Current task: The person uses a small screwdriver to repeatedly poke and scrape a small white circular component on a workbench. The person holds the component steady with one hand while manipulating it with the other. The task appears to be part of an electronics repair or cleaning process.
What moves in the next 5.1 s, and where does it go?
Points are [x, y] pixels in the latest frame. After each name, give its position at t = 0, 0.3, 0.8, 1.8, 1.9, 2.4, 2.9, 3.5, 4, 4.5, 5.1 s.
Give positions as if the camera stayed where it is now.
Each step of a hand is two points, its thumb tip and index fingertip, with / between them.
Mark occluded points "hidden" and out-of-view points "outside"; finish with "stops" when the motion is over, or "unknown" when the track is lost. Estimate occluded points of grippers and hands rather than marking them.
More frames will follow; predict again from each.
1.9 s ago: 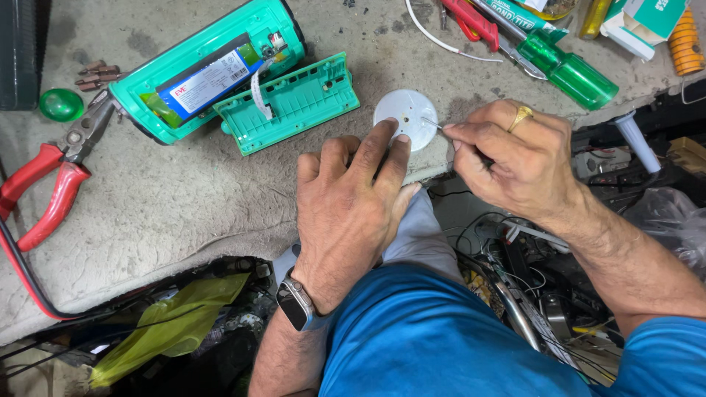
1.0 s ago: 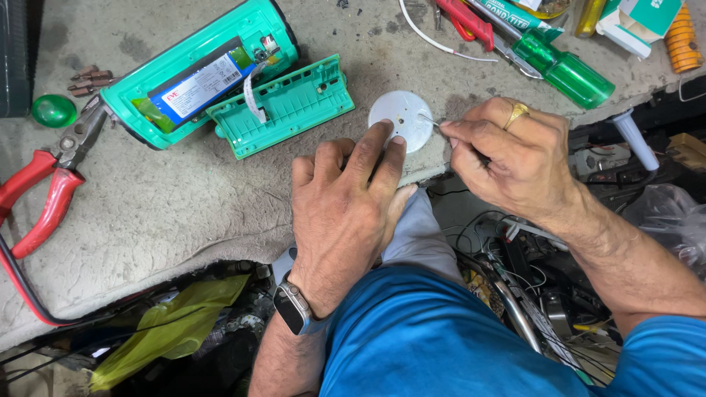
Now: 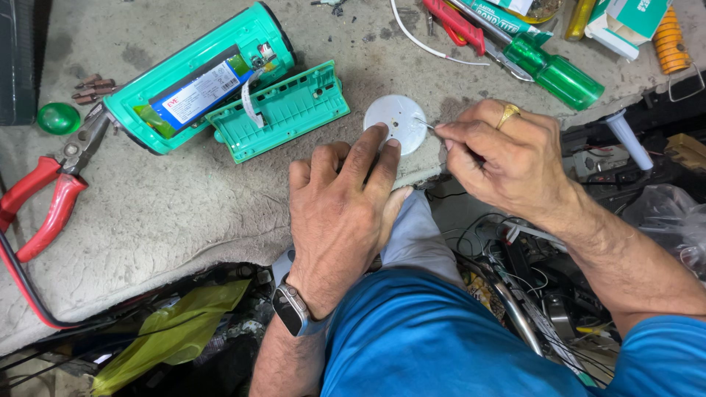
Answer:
small screwdriver with red handle: [449, 135] [448, 135] [453, 135] [469, 125] [472, 129] [472, 141] [469, 162] [465, 178] [464, 169] [458, 164] [440, 179]
white circular disc: [395, 125] [395, 125] [396, 123] [398, 123] [398, 123] [405, 146] [406, 149] stops
left hand: [407, 197]/[392, 144] [408, 196]/[391, 143] [408, 196]/[393, 142] [428, 154]/[375, 76] [427, 151]/[374, 73] [436, 184]/[379, 98] [431, 190]/[388, 109] [428, 195]/[391, 113] [431, 200]/[395, 118] [430, 199]/[396, 121] [430, 196]/[392, 117]
right hand: [450, 139]/[446, 131] [451, 142]/[446, 132] [442, 140]/[441, 124] [467, 124]/[458, 112] [462, 136]/[460, 115] [466, 146]/[464, 133] [465, 162]/[460, 154] [458, 175]/[456, 167] [461, 172]/[462, 162] [462, 173]/[455, 159] [472, 176]/[453, 158]

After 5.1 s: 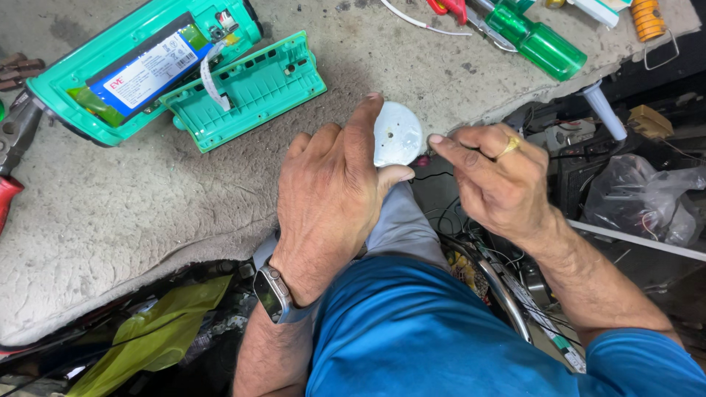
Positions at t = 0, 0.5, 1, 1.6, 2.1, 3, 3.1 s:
white circular disc: [390, 135] [378, 122] stops
left hand: [414, 178]/[371, 95] [410, 169]/[365, 132] unknown
right hand: [455, 155]/[435, 137] [339, 212]/[341, 196] [345, 207]/[344, 191] [399, 205]/[400, 191] [494, 173]/[675, 163] [429, 216]/[435, 195] [441, 227]/[445, 214]

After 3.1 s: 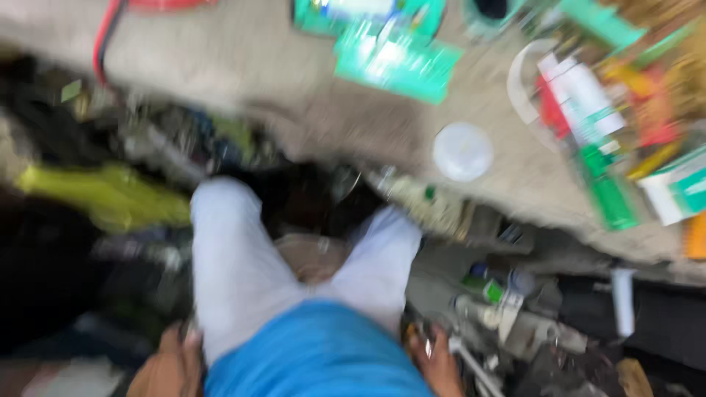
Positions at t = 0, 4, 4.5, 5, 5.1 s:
small screwdriver with red handle: hidden hidden [389, 247] [475, 357] [465, 365]

